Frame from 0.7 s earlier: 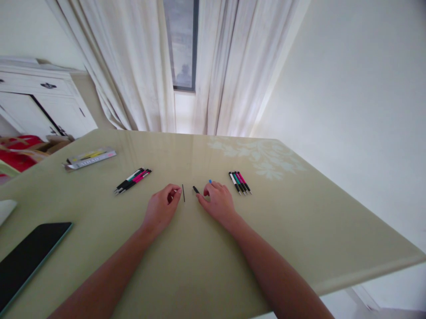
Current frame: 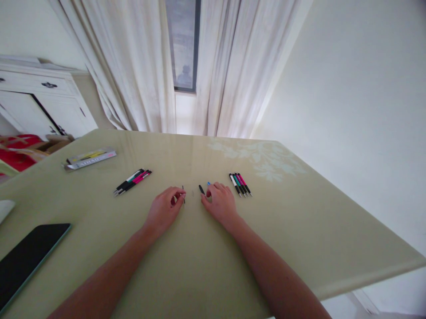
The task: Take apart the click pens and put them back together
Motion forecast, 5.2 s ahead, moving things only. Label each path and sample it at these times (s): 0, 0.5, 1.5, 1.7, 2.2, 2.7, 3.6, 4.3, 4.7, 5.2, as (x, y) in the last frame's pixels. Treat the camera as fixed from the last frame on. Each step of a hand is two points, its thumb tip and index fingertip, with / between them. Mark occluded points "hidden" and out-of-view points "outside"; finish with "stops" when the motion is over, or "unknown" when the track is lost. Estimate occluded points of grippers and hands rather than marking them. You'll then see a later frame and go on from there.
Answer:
black pen grip section: (202, 190) (202, 189) (202, 189) (202, 189) (202, 189) (202, 189) (192, 194) (190, 191) (182, 198) (169, 196)
thin ink refill: (184, 194) (184, 195) (189, 194) (188, 194) (190, 195) (185, 192) (185, 195) (182, 188) (177, 186) (183, 186)
left hand: (184, 195)/(185, 195) (182, 193)/(184, 188) (180, 195)/(186, 195) (180, 195)/(185, 196) (177, 199)/(186, 197) (177, 195)/(182, 195) (184, 194)/(186, 194) (182, 187)/(183, 184) (182, 186)/(183, 183) (184, 188)/(185, 187)
right hand: (204, 195)/(208, 197) (193, 202)/(191, 193) (204, 190)/(199, 186) (205, 189)/(200, 185) (203, 193)/(196, 189) (206, 193)/(204, 190) (200, 194)/(195, 193) (197, 195)/(194, 187) (214, 182)/(215, 179) (207, 188)/(206, 188)

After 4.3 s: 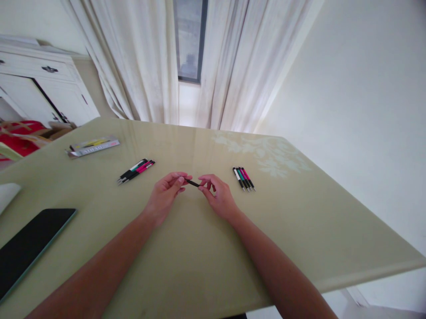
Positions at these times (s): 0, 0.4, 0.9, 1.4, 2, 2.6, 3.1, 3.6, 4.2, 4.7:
blue pen barrel: (213, 178) (213, 178) (207, 180) (203, 181) (202, 187) (202, 186) (204, 187) (202, 189) (205, 186) (205, 186)
black pen grip section: (194, 183) (186, 190) (173, 187) (176, 190) (177, 191) (185, 187) (185, 186) (183, 188) (191, 185) (192, 185)
thin ink refill: (186, 180) (181, 177) (187, 177) (190, 184) (187, 189) hidden hidden hidden hidden hidden
left hand: (186, 178)/(187, 176) (186, 178)/(187, 175) (188, 179)/(189, 179) (191, 184)/(192, 186) (195, 188)/(190, 187) (188, 178)/(191, 183) (194, 189)/(190, 183) (194, 189)/(190, 179) (189, 181)/(188, 184) (191, 183)/(186, 181)
right hand: (201, 187)/(198, 180) (218, 175)/(219, 172) (210, 181)/(210, 181) (205, 182)/(205, 182) (201, 189)/(200, 187) (201, 189)/(200, 187) (201, 188)/(198, 187) (199, 189)/(197, 190) (203, 184)/(201, 188) (206, 182)/(207, 194)

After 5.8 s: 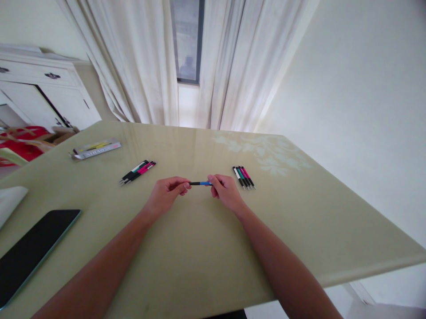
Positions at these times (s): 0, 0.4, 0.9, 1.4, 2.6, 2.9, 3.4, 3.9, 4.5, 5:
blue pen barrel: (208, 183) (209, 182) (218, 166) (252, 175) (249, 171) stops
black pen grip section: (195, 183) (197, 185) (209, 182) hidden (256, 180) stops
pink pen barrel: (146, 167) (146, 167) (146, 167) (151, 170) (201, 189) (201, 190) (201, 189) (200, 191) (201, 190) (205, 186)
black pen grip section: (134, 176) (134, 176) (134, 176) (137, 175) (190, 190) (190, 191) (187, 190) (188, 192) (189, 193) (181, 183)
left hand: (191, 184)/(191, 184) (195, 189)/(193, 186) (192, 185)/(192, 185) (142, 175)/(141, 174) (191, 189)/(191, 194) (192, 189)/(190, 193) (193, 191)/(191, 193) (192, 191)/(190, 196) (191, 190)/(189, 197) (183, 184)/(186, 185)
right hand: (209, 176)/(209, 188) (212, 172)/(206, 175) (209, 174)/(208, 183) (254, 175)/(257, 180) (199, 191)/(199, 191) (198, 193)/(198, 192) (199, 192)/(199, 191) (198, 192)/(199, 192) (199, 192)/(199, 191) (201, 187)/(201, 187)

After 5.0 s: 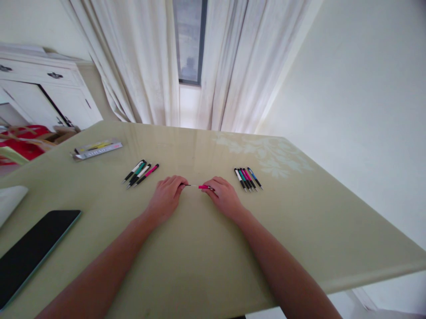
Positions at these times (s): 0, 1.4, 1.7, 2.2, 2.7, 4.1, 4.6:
pink pen barrel: (206, 188) (213, 180) stops
black pen grip section: (182, 184) hidden hidden (188, 189) (194, 194) (175, 179) (175, 179)
thin ink refill: (190, 185) (197, 188) (207, 176) (198, 181) stops
left hand: (184, 185)/(187, 186) (190, 188)/(197, 188) (178, 180)/(182, 182) (193, 190)/(195, 189) (195, 193)/(196, 195) (176, 170)/(179, 176) (177, 170)/(179, 176)
right hand: (202, 189)/(202, 188) (203, 186)/(205, 189) (218, 176)/(219, 180) (201, 190)/(204, 192) (197, 196)/(194, 197) (181, 216)/(174, 204) (185, 207)/(184, 206)

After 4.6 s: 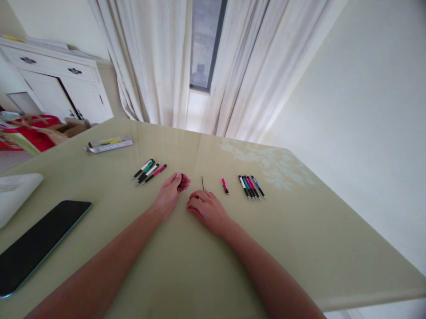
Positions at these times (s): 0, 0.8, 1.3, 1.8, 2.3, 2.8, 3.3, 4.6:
black pen grip section: (181, 181) (182, 180) (183, 181) (199, 181) (213, 181) (216, 184) stops
thin ink refill: (202, 184) (202, 184) (202, 184) (202, 184) (202, 184) (202, 184) (202, 184) (189, 184)
small metal spring: hidden hidden hidden hidden (209, 186) (209, 186) (209, 186) (199, 192)
left hand: (184, 172)/(185, 178) (185, 173)/(186, 178) (185, 172)/(187, 179) (190, 176)/(191, 178) (196, 180)/(196, 178) (197, 185)/(198, 185) (191, 190)/(201, 189) (180, 169)/(177, 172)
right hand: (188, 209)/(188, 208) (198, 204)/(199, 204) (210, 187)/(208, 189) (209, 188)/(206, 188) (212, 188)/(215, 191) (216, 187)/(220, 189) (221, 182)/(222, 186) (205, 194)/(199, 194)

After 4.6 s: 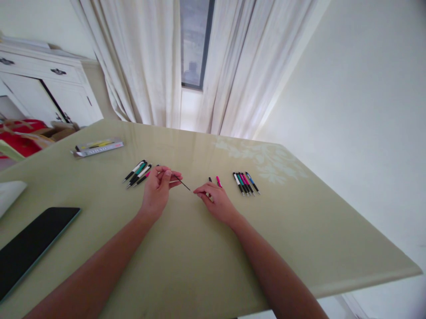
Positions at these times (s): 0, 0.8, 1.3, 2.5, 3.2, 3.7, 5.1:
small metal spring: (193, 191) (194, 190) (194, 191) (232, 250) (232, 250) (232, 250) (193, 191)
right hand: (199, 193)/(193, 193) (200, 192)/(194, 192) (200, 192)/(195, 191) (217, 178)/(214, 176) (228, 258)/(229, 255) (228, 249)/(222, 235) (197, 193)/(195, 194)

